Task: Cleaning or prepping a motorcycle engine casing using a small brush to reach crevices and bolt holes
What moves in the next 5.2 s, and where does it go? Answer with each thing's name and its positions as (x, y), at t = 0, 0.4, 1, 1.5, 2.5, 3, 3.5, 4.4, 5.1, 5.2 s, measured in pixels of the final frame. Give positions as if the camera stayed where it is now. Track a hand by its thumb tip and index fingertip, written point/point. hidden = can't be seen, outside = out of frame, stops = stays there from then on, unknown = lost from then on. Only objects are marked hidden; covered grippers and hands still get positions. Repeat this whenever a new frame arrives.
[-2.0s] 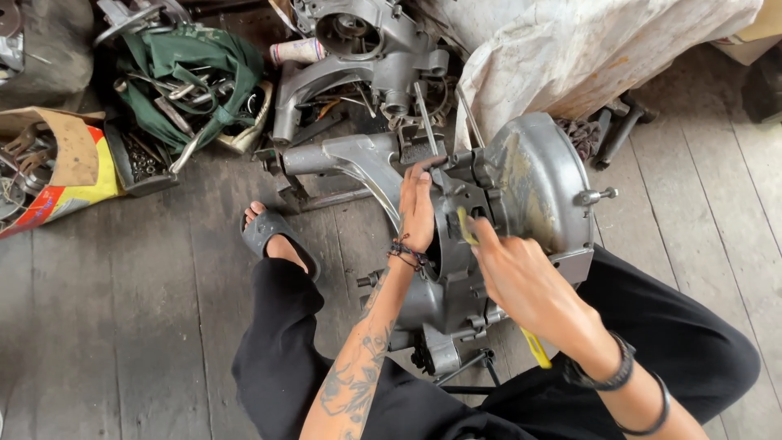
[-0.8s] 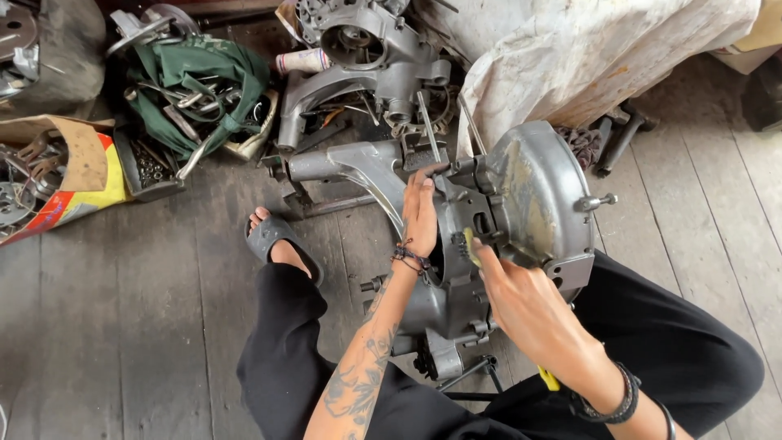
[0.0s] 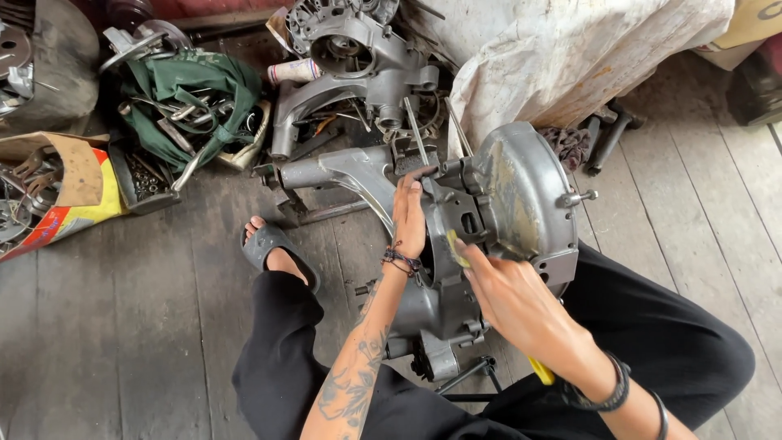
yellow-handled wire brush: (499, 307) (487, 314) (483, 304) (468, 325) (477, 339) (477, 335) (490, 344) (475, 323) (490, 329) (489, 326)
right hand: (474, 275)/(464, 242) (470, 282)/(451, 252) (461, 273)/(452, 242) (454, 299)/(447, 274) (461, 313)/(454, 290) (464, 310)/(458, 290) (477, 324)/(473, 298) (461, 296)/(458, 278) (475, 302)/(476, 298) (476, 304)/(476, 293)

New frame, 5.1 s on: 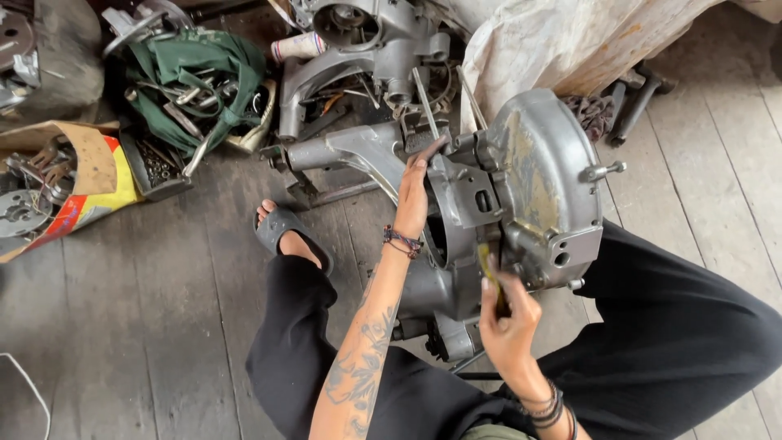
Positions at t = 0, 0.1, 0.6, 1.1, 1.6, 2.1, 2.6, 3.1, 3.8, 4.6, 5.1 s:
yellow-handled wire brush: (502, 308) (502, 305) (504, 280) (509, 298) (507, 316) (506, 313) (508, 310) (505, 318) (507, 317) (510, 317) (515, 318)
right hand: (486, 281)/(487, 277) (488, 283)/(487, 272) (490, 259)/(492, 238) (494, 278)/(496, 260) (493, 296)/(495, 277) (493, 292)/(496, 270) (497, 288)/(497, 274) (490, 296)/(490, 281) (490, 295)/(490, 280) (495, 296)/(492, 281) (498, 301)/(495, 284)

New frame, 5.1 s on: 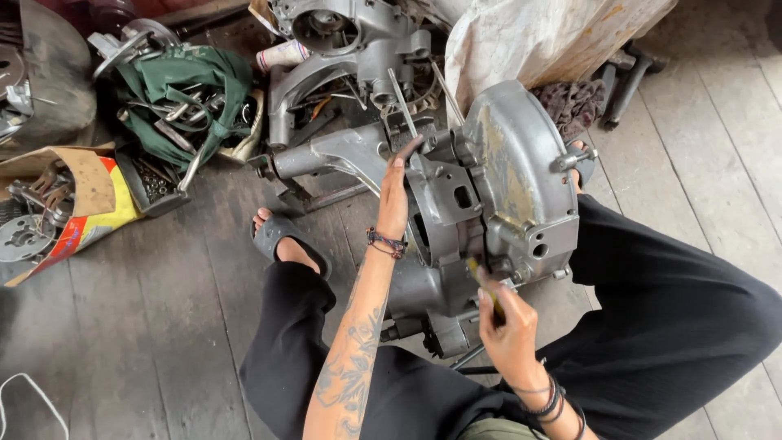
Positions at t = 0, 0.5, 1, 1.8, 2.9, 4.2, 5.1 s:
yellow-handled wire brush: (502, 313) (491, 304) (469, 319) (464, 323) (511, 309) (493, 296) (483, 299)
right hand: (485, 296)/(480, 279) (473, 283)/(472, 269) (452, 300)/(443, 277) (448, 304)/(447, 299) (486, 297)/(492, 287) (463, 290)/(468, 286) (457, 284)/(462, 284)

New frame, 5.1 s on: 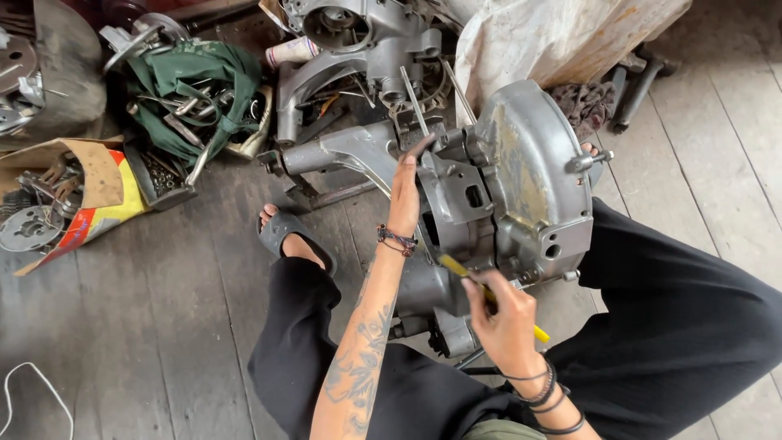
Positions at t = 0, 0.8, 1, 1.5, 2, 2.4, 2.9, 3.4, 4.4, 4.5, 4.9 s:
yellow-handled wire brush: (494, 297) (493, 286) (497, 288) (443, 293) (432, 308) (410, 310) (404, 286) (409, 290) (342, 213) (343, 209) (350, 204)
left hand: (410, 156)/(433, 137) (408, 152)/(429, 132) (396, 156)/(397, 130) (436, 282)/(426, 259) (448, 283)/(452, 258) (443, 284)/(442, 276) (436, 257)/(436, 247) (442, 272)/(451, 260) (387, 203)/(386, 194) (389, 200)/(388, 193) (384, 196)/(388, 200)
right hand: (467, 281)/(472, 281) (464, 267)/(469, 264) (473, 270)/(475, 263) (456, 326)/(443, 271) (580, 254)/(577, 222) (593, 255)/(587, 239) (590, 251)/(584, 238) (590, 255)/(587, 238) (572, 254)/(570, 243) (569, 249)/(568, 240) (567, 241)/(569, 233)

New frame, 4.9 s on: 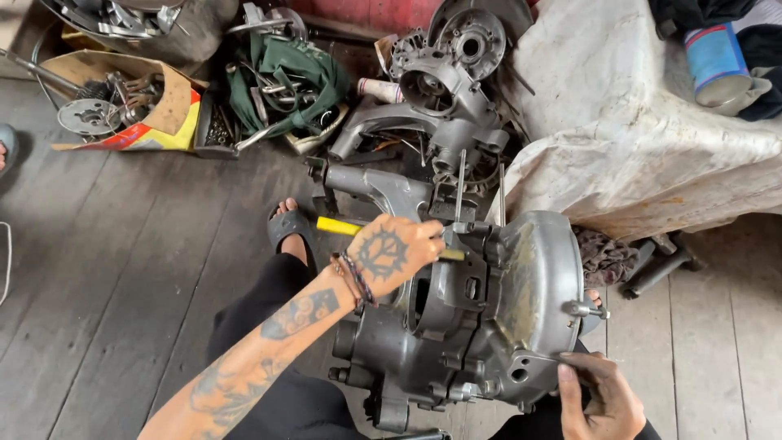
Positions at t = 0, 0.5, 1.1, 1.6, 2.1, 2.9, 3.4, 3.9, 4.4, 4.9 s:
yellow-handled wire brush: (391, 240) (401, 268) (400, 309) (397, 310) (396, 249) (427, 195) (433, 205) (436, 201) (434, 203) (422, 207)
left hand: (423, 247)/(424, 252) (436, 276)/(439, 280) (428, 289)/(435, 271) (424, 283)/(428, 281) (431, 242)/(433, 235) (446, 225)/(453, 222) (456, 231)/(465, 223) (462, 227)/(464, 225) (463, 229)/(463, 223) (449, 230)/(451, 222)
right hand: (564, 371)/(570, 364) (546, 378)/(555, 366) (545, 386)/(555, 364) (550, 390)/(560, 363) (548, 391)/(559, 360) (544, 389)/(552, 362) stops

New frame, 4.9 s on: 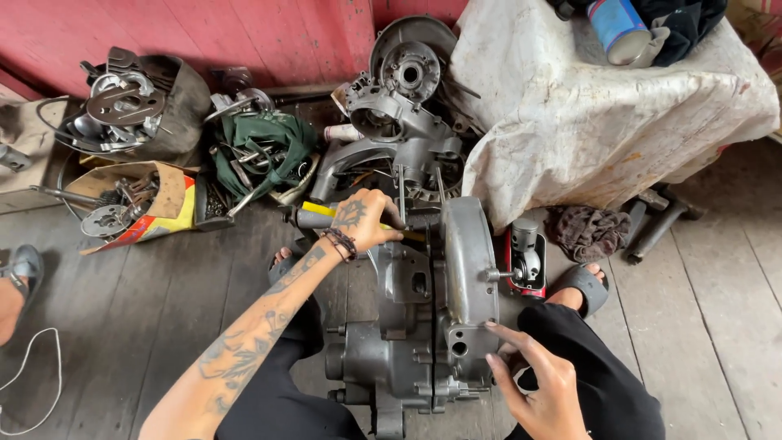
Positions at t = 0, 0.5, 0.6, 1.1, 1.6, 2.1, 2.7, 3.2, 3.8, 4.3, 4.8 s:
yellow-handled wire brush: (364, 222) (372, 213) (378, 204) (389, 183) (417, 182) (376, 173) (374, 280) (376, 324) (431, 367) (426, 360) (432, 365)
left hand: (394, 237)/(394, 230) (402, 237)/(416, 208) (396, 237)/(406, 221) (410, 213)/(408, 216) (437, 214)/(431, 218) (405, 194)/(406, 184) (404, 270)/(409, 272) (391, 304)/(404, 289) (433, 351)/(430, 297) (429, 337)/(430, 305) (433, 345)/(435, 312)
right hand: (491, 361)/(488, 329) (495, 362)/(493, 331) (494, 363)/(491, 333) (494, 362)/(490, 328) (496, 368)/(492, 332) (495, 375)/(493, 332) (497, 369)/(494, 332) (490, 370)/(491, 327) (492, 371)/(492, 331) (491, 376)/(491, 336) (467, 407)/(462, 369)

